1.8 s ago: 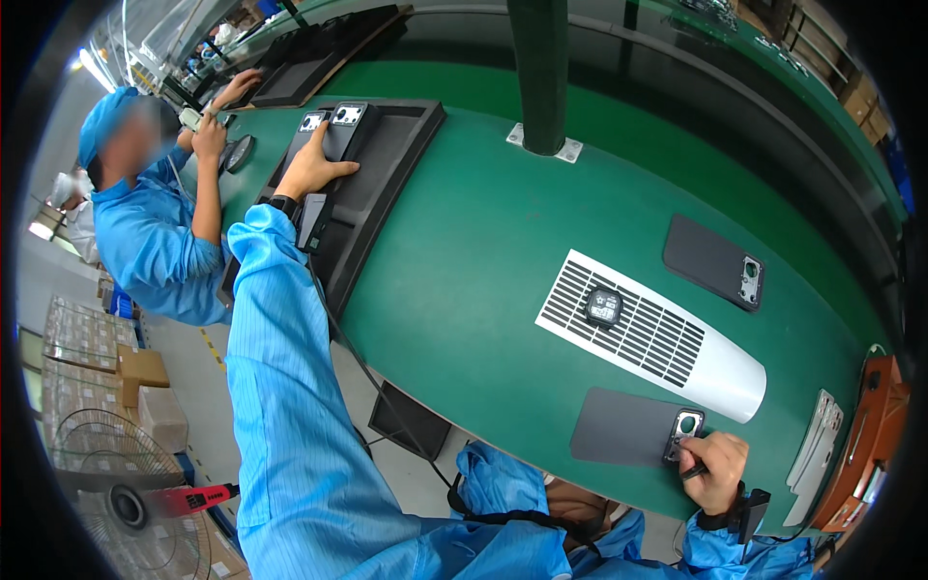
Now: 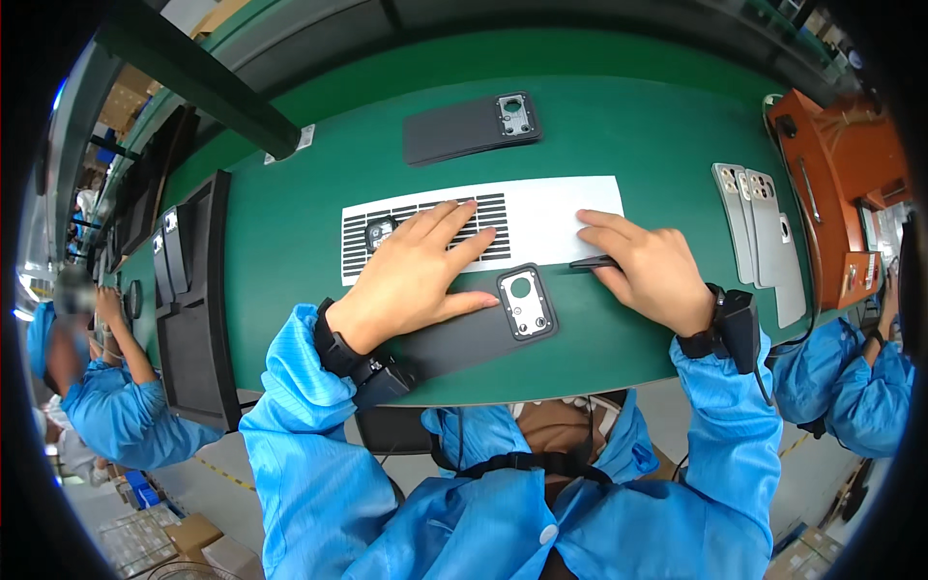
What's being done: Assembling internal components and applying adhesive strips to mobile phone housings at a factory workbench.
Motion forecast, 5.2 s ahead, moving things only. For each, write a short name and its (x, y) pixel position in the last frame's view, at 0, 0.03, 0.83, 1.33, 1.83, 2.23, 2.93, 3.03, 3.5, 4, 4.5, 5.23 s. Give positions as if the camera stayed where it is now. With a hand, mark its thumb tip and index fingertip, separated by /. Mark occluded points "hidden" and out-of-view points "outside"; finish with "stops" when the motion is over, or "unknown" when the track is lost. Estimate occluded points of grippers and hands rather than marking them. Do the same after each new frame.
black tweezers: (594, 262) (600, 260) (573, 186) (572, 184) (572, 170) (562, 166) (612, 186) (618, 215) (609, 217) (601, 271) stops
dark gray phone back cover: (471, 331) (471, 331) (497, 319) (278, 245) (266, 260) stops
left hand: (483, 294)/(487, 229) (488, 299)/(493, 233) (508, 369)/(512, 303) (300, 245)/(267, 225) (497, 304)/(493, 237) (507, 313)/(510, 234) (514, 379)/(526, 306) (504, 382)/(521, 320) (505, 383)/(524, 334) (518, 385)/(531, 329) (517, 382)/(530, 322) (516, 382)/(534, 316)
right hand: (604, 270)/(590, 238) (608, 267)/(595, 236) (554, 169)/(544, 193) (550, 179)/(538, 188) (553, 186)/(544, 170) (544, 180)/(540, 170) (595, 192)/(588, 188) (603, 224)/(595, 219) (591, 233)/(585, 222) (578, 288)/(574, 277) stops

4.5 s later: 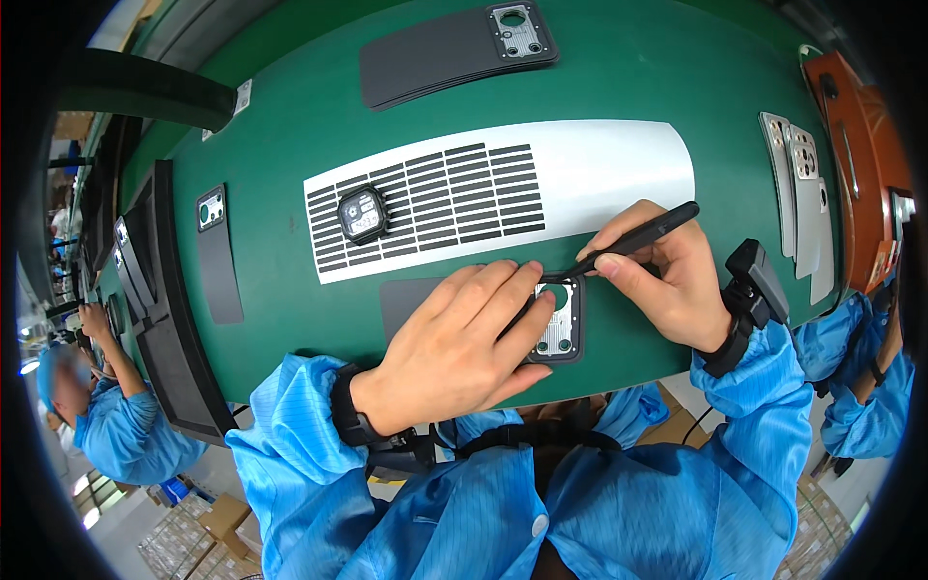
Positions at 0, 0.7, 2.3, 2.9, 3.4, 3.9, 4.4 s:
black tweezers: (634, 239) (630, 240) (579, 358) (569, 351) (587, 356) (569, 356) (607, 337)
right hand: (600, 261)/(592, 245) (598, 261)/(590, 245) (574, 361)/(569, 296) (566, 371)/(558, 289) (579, 367)/(575, 281) (562, 373)/(556, 282) (577, 340)/(584, 278)

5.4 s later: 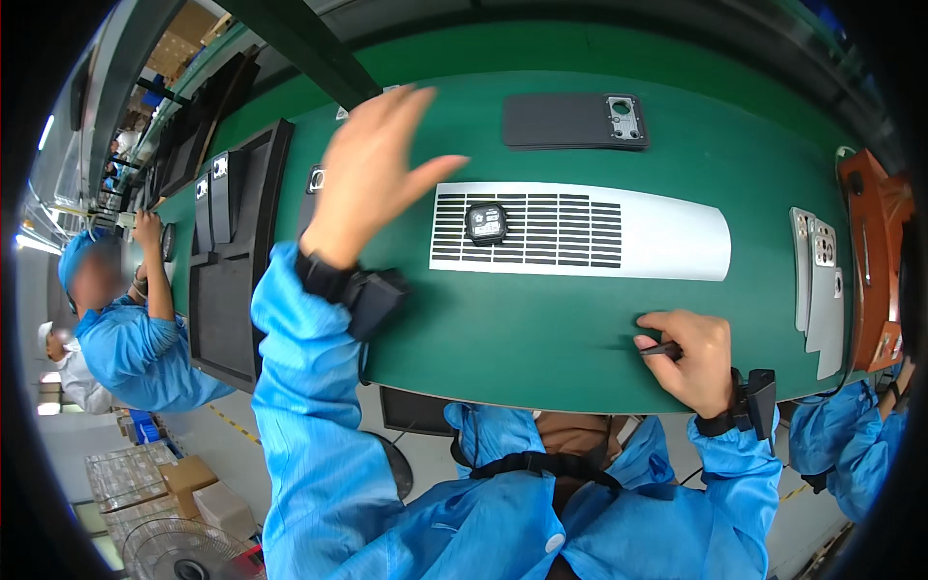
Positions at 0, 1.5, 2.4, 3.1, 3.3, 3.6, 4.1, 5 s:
black tweezers: (661, 349) (766, 297) (645, 168) (676, 289) (669, 293) (671, 285) stops
dark gray phone back cover: (574, 119) (557, 340) (559, 350) (552, 343) stops
left hand: (449, 155)/(428, 89) (543, 381)/(592, 319) (593, 296)/(600, 235) (571, 394)/(597, 341) (571, 392)/(597, 343) (575, 394)/(599, 340) (577, 392)/(602, 336) (575, 391)/(606, 329)
right hand: (640, 342)/(647, 326) (749, 286)/(730, 309) (630, 181)/(622, 171) (651, 305)/(648, 294) (645, 310)/(642, 297) (647, 300)/(644, 290) stops

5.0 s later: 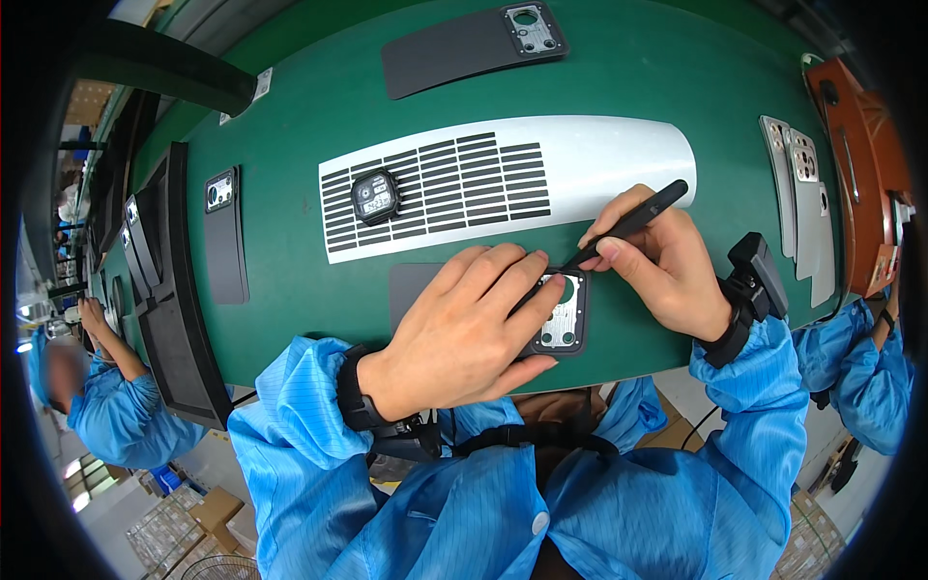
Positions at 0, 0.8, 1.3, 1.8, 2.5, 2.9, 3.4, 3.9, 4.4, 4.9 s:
black tweezers: (628, 223) (590, 345) (583, 340) (594, 325) (590, 332) (605, 325) (668, 302) (636, 297) (623, 302) (692, 297)
dark gray phone back cover: (492, 310) (495, 311) (495, 310) (495, 312) (498, 310) (498, 310) (317, 218) (262, 227) (222, 235) (222, 235)
dark gray phone back cover: (474, 48) (474, 48) (474, 48) (474, 48) (474, 48) (474, 48) (474, 48) (474, 48) (488, 46) (508, 212)
left hand: (534, 361)/(556, 286) (542, 363)/(554, 288) (545, 366)/(554, 292) (542, 363)/(553, 294) (545, 363)/(557, 293) (546, 362)/(555, 292) (354, 234)/(309, 190) (316, 148)/(268, 93) (476, 77)/(503, 9) (472, 253)/(557, 138)
right hand: (601, 245)/(595, 232) (601, 331)/(584, 295) (593, 340)/(573, 278) (593, 338)/(581, 279) (593, 337)/(578, 273) (598, 336)/(585, 276) (631, 298)/(632, 265) (615, 301)/(613, 271) (600, 309)/(604, 277) (653, 278)/(657, 270)

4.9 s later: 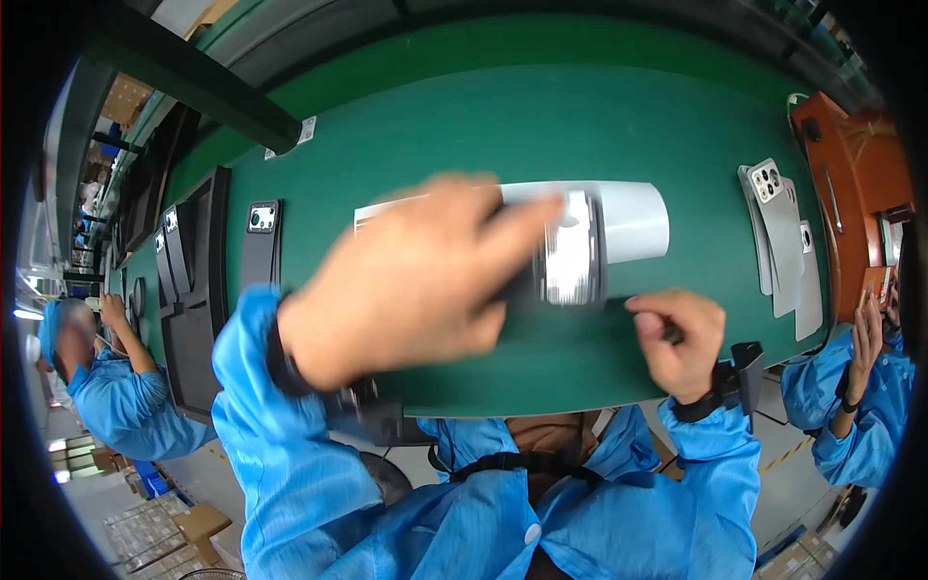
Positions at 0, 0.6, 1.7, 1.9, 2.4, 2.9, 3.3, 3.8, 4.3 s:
black tweezers: (667, 331) (578, 152) (612, 278) (605, 277) stops
dark gray phone back cover: (508, 258) (494, 371) stops
left hand: (477, 291)/(547, 198) (537, 318)/(527, 236) (539, 420)/(549, 350) (537, 416)/(546, 351) (537, 412)/(547, 351) (535, 413)/(547, 350) (534, 411)/(548, 349) (534, 411)/(549, 342) (533, 411)/(551, 340)
right hand: (631, 315)/(635, 308) (559, 172)/(547, 163) (588, 296)/(585, 291) stops

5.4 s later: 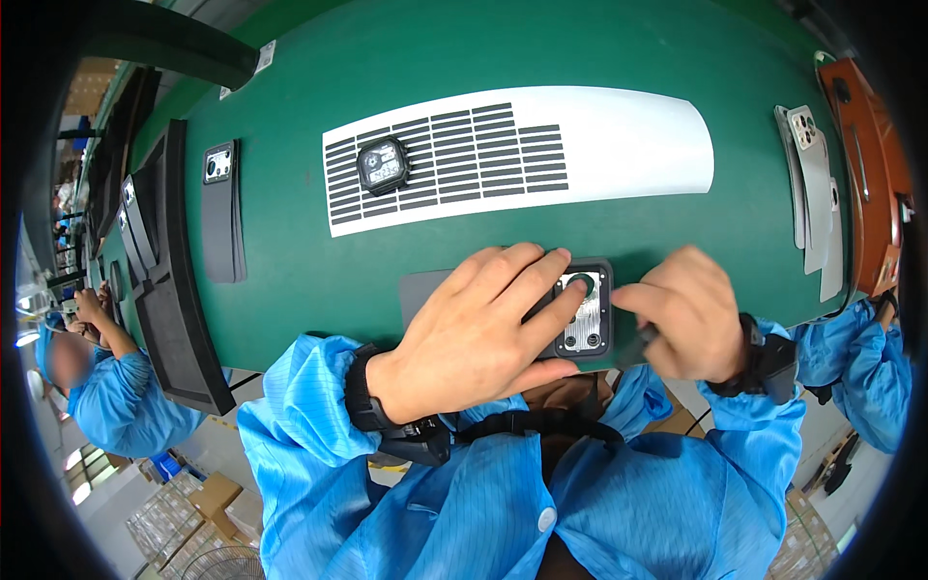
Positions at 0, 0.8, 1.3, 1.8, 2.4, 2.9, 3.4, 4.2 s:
black tweezers: (642, 339) (605, 341) (615, 345) (610, 345) (642, 320) (662, 312) (763, 248) (816, 156)
dark gray phone back cover: (509, 310) (509, 310) (509, 310) (508, 310) (509, 309) (199, 194) (212, 200) (216, 204)
right hand: (639, 318)/(626, 290) (606, 350)/(589, 278) (603, 350)/(604, 276) (606, 346)/(599, 269) (610, 325)/(615, 272) (625, 305)/(632, 270) (731, 225)/(742, 200) (788, 156)/(825, 141)

